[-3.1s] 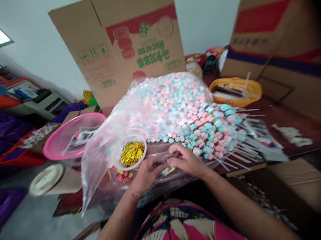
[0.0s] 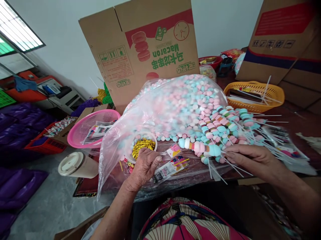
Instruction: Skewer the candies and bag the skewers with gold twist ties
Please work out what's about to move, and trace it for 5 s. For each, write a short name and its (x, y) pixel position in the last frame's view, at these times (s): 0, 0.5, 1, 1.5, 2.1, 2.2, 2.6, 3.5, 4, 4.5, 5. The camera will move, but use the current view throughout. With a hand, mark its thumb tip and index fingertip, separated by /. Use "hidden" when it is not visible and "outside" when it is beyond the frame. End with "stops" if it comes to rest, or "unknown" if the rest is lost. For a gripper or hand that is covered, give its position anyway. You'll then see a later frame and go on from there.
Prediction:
pink and blue candy skewer: (200, 147) (194, 160) (169, 151) (155, 148) (151, 149) (154, 148) (153, 151) (158, 142) (165, 150) (161, 164) (164, 171)
clear printed candy bag: (170, 153) (173, 161) (156, 144) (153, 146) (152, 151) (156, 150) (155, 153) (159, 144) (167, 152) (161, 164) (164, 171)
left hand: (160, 158)/(162, 161) (167, 155)/(164, 160) (142, 125)/(154, 125) (148, 132)/(157, 144) (138, 126)/(144, 129) (140, 127)/(145, 134) (144, 132)/(149, 138) (165, 157)/(167, 163) (160, 158)/(162, 144) (172, 160)/(173, 163) (167, 160)/(166, 150)
right hand: (225, 157)/(222, 159) (215, 163)/(218, 166) (188, 161)/(190, 171) (177, 166)/(177, 174) (174, 168)/(174, 179) (173, 166)/(174, 177) (169, 168)/(172, 178) (170, 160)/(171, 168) (175, 159)/(184, 169) (178, 155)/(177, 149) (166, 163)/(171, 168)

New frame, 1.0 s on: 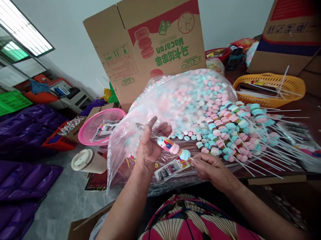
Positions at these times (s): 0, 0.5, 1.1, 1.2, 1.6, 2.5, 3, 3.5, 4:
pink and blue candy skewer: (174, 149) (160, 146) (157, 147) (159, 146) (158, 149) (163, 139) (170, 148) (167, 161) (170, 169)
clear printed candy bag: (161, 141) (158, 144) (158, 148) (161, 148) (160, 150) (164, 141) (173, 149) (167, 161) (170, 169)
left hand: (147, 123)/(159, 123) (153, 130)/(163, 141) (143, 124)/(148, 127) (144, 125)/(150, 132) (149, 130)/(154, 136) (171, 155)/(172, 160) (166, 156)/(167, 142) (178, 158)/(179, 161) (173, 157)/(171, 148)
right hand: (194, 159)/(197, 169) (182, 164)/(183, 171) (180, 166)/(180, 177) (178, 164)/(180, 174) (175, 165)/(178, 175) (176, 158)/(177, 165) (181, 157)/(190, 167) (183, 152)/(182, 147) (172, 160)/(177, 166)

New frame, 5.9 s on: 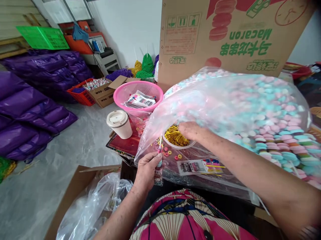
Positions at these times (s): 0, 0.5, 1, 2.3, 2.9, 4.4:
pink and blue candy skewer: (159, 167) (178, 152) (192, 158) (205, 178) (210, 150) hidden
clear printed candy bag: (159, 167) (178, 152) (192, 158) (205, 176) (211, 151) hidden
gold twist tie: hidden (191, 136) (197, 149) (209, 154) hidden hidden
left hand: (163, 154)/(162, 156) (185, 146)/(182, 148) (201, 147)/(197, 148) (215, 159)/(206, 151) (196, 123)/(218, 132) (206, 157)/(203, 158)
right hand: (177, 134)/(178, 132) (196, 140)/(196, 145) (201, 152)/(201, 157) (208, 158)/(210, 166) (231, 164)/(228, 172) (302, 194)/(289, 183)

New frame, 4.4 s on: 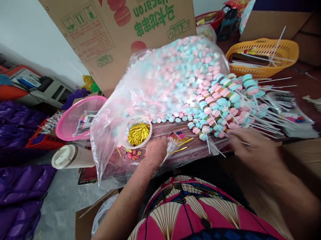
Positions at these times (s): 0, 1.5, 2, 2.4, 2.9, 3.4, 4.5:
pink and blue candy skewer: hidden hidden (248, 84) (247, 86) (215, 105) (209, 122) (206, 140)
clear printed candy bag: (172, 143) (180, 130) (176, 127) (167, 133) (169, 133) (175, 139) (181, 142)
left hand: (165, 143)/(166, 144) (181, 144)/(182, 144) (169, 134)/(172, 134) (155, 139)/(161, 135) (158, 139)/(164, 135) (163, 142)/(168, 142) (169, 141)/(167, 148)
right hand: (225, 137)/(219, 132) (187, 136)/(192, 142) (235, 90)/(235, 101) (246, 89)/(244, 97) (246, 110)/(234, 110) (240, 122)/(231, 123) (244, 136)/(229, 135)

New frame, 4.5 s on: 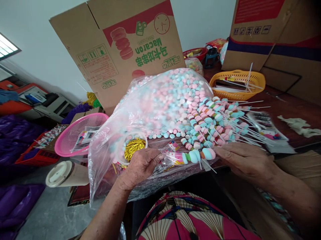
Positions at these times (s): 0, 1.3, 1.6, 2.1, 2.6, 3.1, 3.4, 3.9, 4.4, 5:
pink and blue candy skewer: (195, 157) hidden (161, 151) (141, 149) (154, 167) (146, 187) (139, 200) (132, 190) (114, 200) (128, 189)
clear printed candy bag: (172, 159) (177, 165) (164, 152) (143, 151) (157, 166) (147, 185) (140, 199) (134, 188) (114, 198) (128, 189)
gold twist tie: hidden hidden hidden hidden hidden hidden hidden hidden (128, 154) (134, 178)
left hand: (162, 157)/(160, 164) (184, 171)/(187, 158) (136, 145)/(133, 140) (156, 149)/(158, 159) (155, 170)/(154, 163) (157, 176)/(159, 181) (154, 185)/(152, 191) (132, 192)/(137, 188) (113, 183)/(116, 185) (129, 191)/(130, 198)
right hand: (226, 153)/(213, 153) (182, 165)/(181, 170) (182, 159)/(191, 171) (161, 167)/(170, 179) (165, 164)/(178, 171) (154, 164)/(160, 171) (153, 177)/(147, 176) (132, 180)/(141, 190) (128, 153)/(132, 157) (138, 183)/(142, 185)

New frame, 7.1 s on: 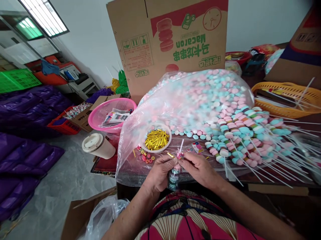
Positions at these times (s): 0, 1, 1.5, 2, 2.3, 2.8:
pink and blue candy skewer: (174, 176) (192, 138) (216, 147) hidden hidden hidden
clear printed candy bag: (174, 174) (192, 140) (215, 148) hidden hidden hidden
clear printed candy bag: hidden (206, 146) (206, 146) (195, 148) (201, 148) (215, 146)
right hand: (180, 159)/(178, 159) (196, 149)/(196, 157) (206, 156)/(204, 154) unknown

